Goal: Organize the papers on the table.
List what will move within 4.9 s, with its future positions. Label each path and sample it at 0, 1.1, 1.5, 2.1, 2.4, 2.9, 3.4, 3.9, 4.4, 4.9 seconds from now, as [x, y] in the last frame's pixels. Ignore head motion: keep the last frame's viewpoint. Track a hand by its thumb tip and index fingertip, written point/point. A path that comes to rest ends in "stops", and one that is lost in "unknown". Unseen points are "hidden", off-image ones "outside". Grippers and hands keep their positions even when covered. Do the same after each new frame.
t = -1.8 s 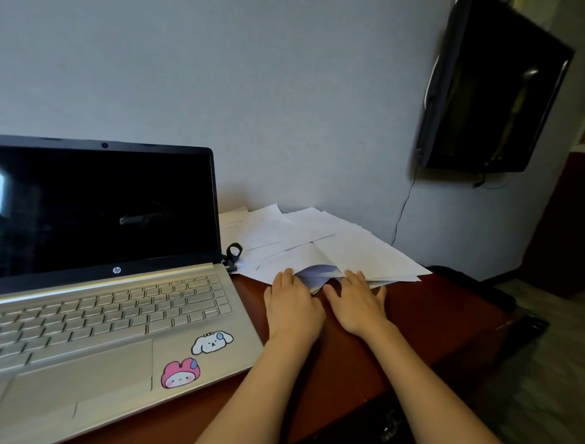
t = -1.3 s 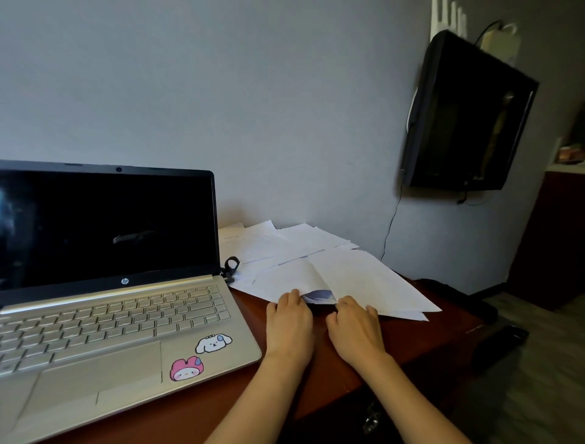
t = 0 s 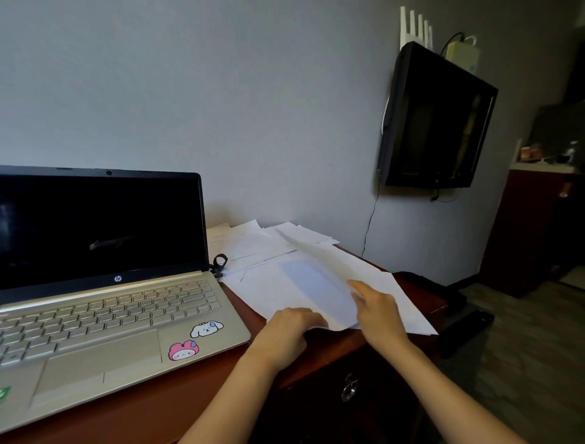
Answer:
bunch of blank white paper sheets: [315, 286] [329, 301] [359, 273] [350, 265] [345, 263] [340, 241] [231, 238] [66, 282] outside hidden
left hand: [296, 326]/[328, 318] [329, 345]/[333, 326] [273, 261]/[252, 239] [271, 245]/[267, 244] [273, 261]/[267, 251] [259, 285]/[286, 237] [167, 318]/[222, 280] outside/[57, 343] outside unknown
right hand: [357, 292]/[346, 278] [365, 325]/[364, 315] [409, 290]/[413, 287] [406, 265]/[409, 262] [404, 269]/[401, 265] [386, 261]/[382, 256] [296, 261]/[297, 256] [183, 289]/[184, 279] outside outside

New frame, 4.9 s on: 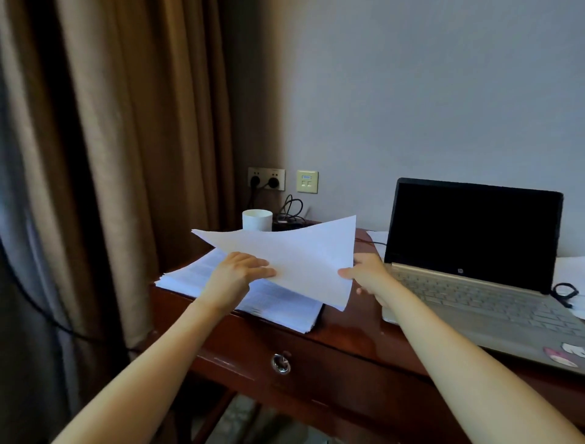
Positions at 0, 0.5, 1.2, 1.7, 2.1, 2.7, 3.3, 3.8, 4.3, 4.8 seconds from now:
bunch of blank white paper sheets: [292, 256] [260, 277] stops
left hand: [228, 287]/[267, 276] [205, 311]/[239, 298] [239, 275]/[260, 274] [343, 256]/[361, 254] [466, 268]/[484, 260] outside outside outside outside outside
right hand: [342, 272]/[337, 263] [313, 289]/[312, 286] [343, 286]/[337, 290] [464, 268]/[454, 270] [578, 301]/[571, 290] outside outside outside outside outside

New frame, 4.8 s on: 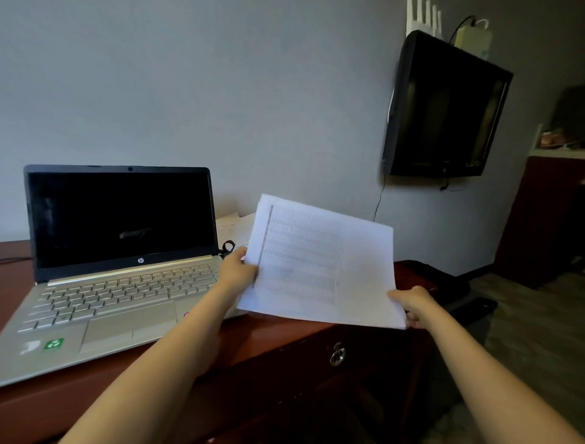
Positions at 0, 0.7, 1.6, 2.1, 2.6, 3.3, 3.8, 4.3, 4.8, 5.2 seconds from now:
bunch of white sheets with printed table: [322, 265] [329, 245] [294, 237] [279, 217] [297, 194] [209, 203] [38, 244] outside outside outside
left hand: [252, 268]/[260, 254] [264, 235]/[261, 224] [239, 268]/[257, 223] [276, 257]/[283, 213] [249, 232]/[283, 201] [138, 256]/[180, 234] outside/[11, 288] outside outside outside
right hand: [389, 296]/[396, 299] [393, 255]/[389, 250] [355, 246]/[353, 245] [348, 214]/[337, 222] [350, 238]/[350, 225] [269, 235]/[268, 224] [137, 256]/[135, 244] outside outside outside

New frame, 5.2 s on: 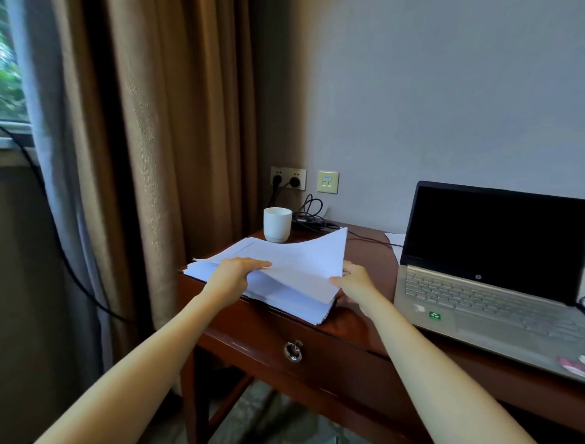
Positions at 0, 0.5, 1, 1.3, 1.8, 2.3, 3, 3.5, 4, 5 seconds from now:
bunch of white sheets with printed table: [285, 261] [276, 269] [273, 272] [273, 272] [273, 272] [273, 272] hidden hidden hidden hidden
left hand: [237, 269]/[267, 258] [246, 282]/[265, 278] [303, 267]/[309, 262] [379, 270]/[377, 259] [540, 302]/[522, 290] outside outside outside outside outside
right hand: [333, 281]/[327, 267] [332, 289]/[332, 289] [357, 280]/[362, 258] [412, 285]/[418, 257] [570, 337]/[562, 312] outside outside outside outside outside

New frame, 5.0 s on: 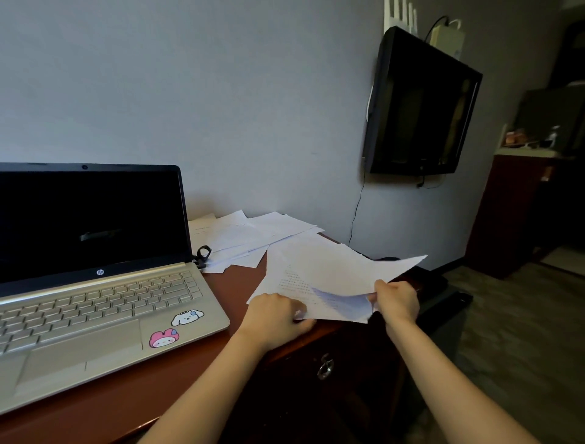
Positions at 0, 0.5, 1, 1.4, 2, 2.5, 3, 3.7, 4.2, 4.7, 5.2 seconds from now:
bunch of plain white paper sheets: [324, 276] [319, 278] [319, 285] [319, 286] [341, 267] [326, 212] [310, 218] [278, 218] [268, 247] [282, 284] [305, 245]
left hand: [311, 314]/[295, 311] [284, 302]/[278, 283] [285, 302]/[275, 285] [279, 299]/[271, 289] [287, 262]/[286, 270] [275, 208]/[278, 194] [277, 178]/[266, 171] [230, 192]/[228, 186] [228, 215]/[229, 211] [198, 280]/[202, 275] [245, 240]/[233, 236]
right hand: [381, 284]/[376, 290] [305, 320]/[305, 332] [379, 275]/[387, 278] [362, 311]/[366, 305] [394, 301]/[388, 292] [368, 233]/[369, 221] [354, 199]/[363, 190] [325, 229]/[345, 234] [313, 272]/[312, 273] [336, 283]/[338, 278] [362, 238]/[366, 233]

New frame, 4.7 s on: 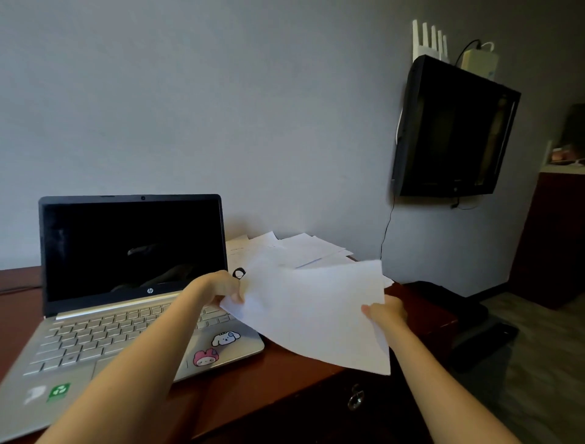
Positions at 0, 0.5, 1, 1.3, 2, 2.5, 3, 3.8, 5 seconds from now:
bunch of plain white paper sheets: [313, 309] [336, 273] [329, 276] [290, 283] [73, 326] outside outside outside outside
left hand: [235, 302]/[238, 297] [278, 266]/[267, 260] [260, 260]/[257, 258] [220, 266]/[216, 263] outside outside outside outside [87, 298]/[79, 276]
right hand: [366, 310]/[368, 305] [393, 268]/[397, 262] [389, 268]/[383, 264] [351, 279]/[351, 279] [180, 291]/[204, 287] outside/[24, 337] outside outside [136, 312]/[151, 276]

